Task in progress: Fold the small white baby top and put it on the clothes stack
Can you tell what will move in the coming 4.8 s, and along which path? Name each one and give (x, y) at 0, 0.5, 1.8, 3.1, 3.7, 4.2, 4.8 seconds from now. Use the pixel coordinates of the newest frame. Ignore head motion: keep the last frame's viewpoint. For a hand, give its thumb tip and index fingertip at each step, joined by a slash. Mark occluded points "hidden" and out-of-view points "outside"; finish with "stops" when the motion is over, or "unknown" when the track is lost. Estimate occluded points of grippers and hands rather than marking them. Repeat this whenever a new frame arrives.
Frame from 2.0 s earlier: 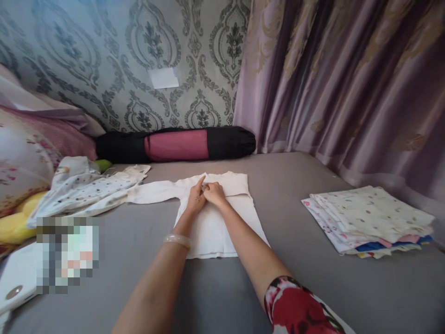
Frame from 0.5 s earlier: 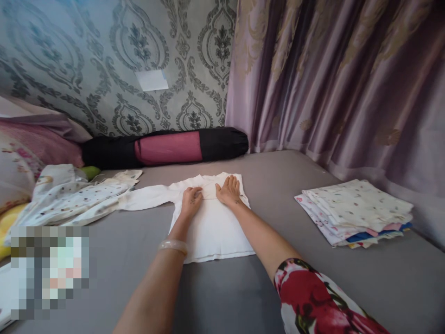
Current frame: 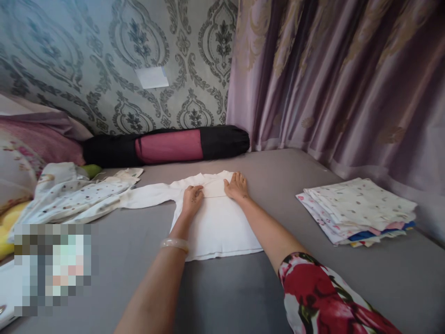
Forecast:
left hand: (200, 192)/(203, 188) (199, 191)/(203, 187) (221, 201)/(217, 189) (211, 192)/(208, 186) (210, 193)/(204, 185) (202, 201)/(193, 193) (200, 202)/(191, 191)
right hand: (226, 180)/(236, 173) (228, 179)/(238, 173) (226, 172)/(224, 172) (222, 182)/(229, 174) (223, 181)/(230, 173) (207, 186)/(212, 178) (195, 186)/(196, 179)

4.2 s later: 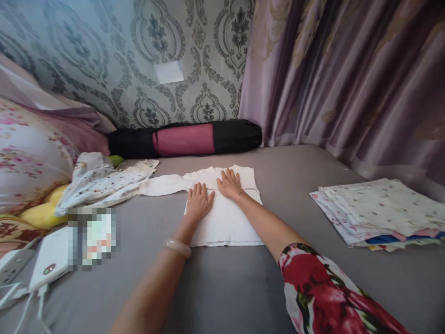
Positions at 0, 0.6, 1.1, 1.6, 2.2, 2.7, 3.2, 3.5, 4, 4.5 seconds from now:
left hand: (213, 193)/(204, 185) (211, 194)/(202, 183) (211, 194)/(201, 185) (205, 195)/(196, 186) (203, 193)/(199, 188) (149, 188)/(138, 191) (150, 182)/(144, 181) (145, 162)/(141, 164) (172, 155)/(168, 155) (205, 159)/(204, 159)
right hand: (219, 179)/(223, 172) (207, 179)/(208, 172) (206, 175)/(207, 170) (196, 180)/(195, 174) (197, 178)/(196, 173) (189, 182)/(191, 175) (189, 183)/(193, 174) (187, 184)/(193, 175) (184, 185)/(190, 171) (230, 171)/(221, 174)

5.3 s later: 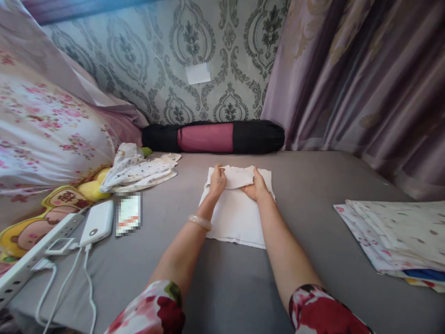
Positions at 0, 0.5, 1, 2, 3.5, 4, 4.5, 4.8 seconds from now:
left hand: (221, 170)/(223, 165) (211, 184)/(214, 173) (211, 185)/(220, 177) (229, 180)/(227, 175) (228, 177)/(224, 172) (233, 183)/(234, 176) (231, 180)/(231, 178) (223, 187)/(222, 178)
right hand: (253, 166)/(242, 167) (246, 177)/(245, 170) (251, 179)/(248, 173) (233, 182)/(236, 175) unknown

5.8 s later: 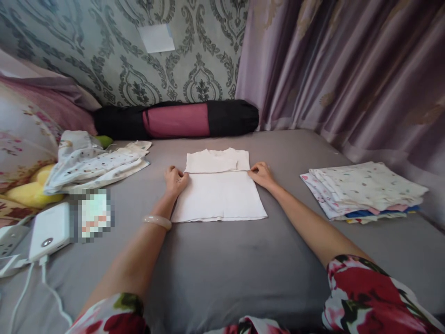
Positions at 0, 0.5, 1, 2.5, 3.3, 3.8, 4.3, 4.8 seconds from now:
left hand: (185, 174)/(184, 177) (184, 174)/(184, 177) (184, 175)/(183, 177) (211, 187)/(208, 176) (203, 214)/(212, 206) (193, 221)/(199, 218) (184, 216)/(194, 213) (179, 214)/(187, 211)

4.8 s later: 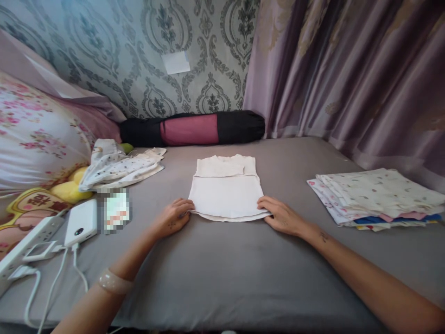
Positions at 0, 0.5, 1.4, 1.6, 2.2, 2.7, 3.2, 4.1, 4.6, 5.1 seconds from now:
small white baby top: (227, 188) (225, 177) (226, 169) stops
left hand: (189, 214)/(197, 211) (192, 180)/(191, 186) (197, 157)/(198, 162) (199, 155)/(198, 159) (200, 158)/(198, 162) (203, 159)/(199, 160) (220, 167)/(219, 162) (207, 168)/(204, 164) (204, 169)/(201, 164) (213, 165)/(210, 161)
right hand: (270, 215)/(257, 212) (261, 181)/(262, 185) (254, 159)/(255, 160) (253, 156)/(254, 158) (252, 156)/(254, 158) (250, 156)/(252, 155) (222, 167)/(221, 161) (238, 165)/(243, 159) (244, 164)/(249, 159) (236, 163)/(239, 158)

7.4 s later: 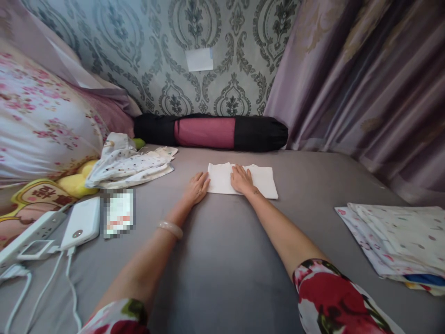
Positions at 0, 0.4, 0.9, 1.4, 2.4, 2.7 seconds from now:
left hand: (208, 180)/(208, 173) (206, 180)/(205, 173) (203, 180)/(204, 174) (201, 180)/(203, 174) (198, 178)/(201, 173) (198, 177)/(201, 172)
right hand: (233, 173)/(233, 167) (227, 173)/(231, 167) (219, 172)/(224, 166) (219, 173)/(224, 166) (203, 171)/(207, 166) (203, 171)/(207, 166)

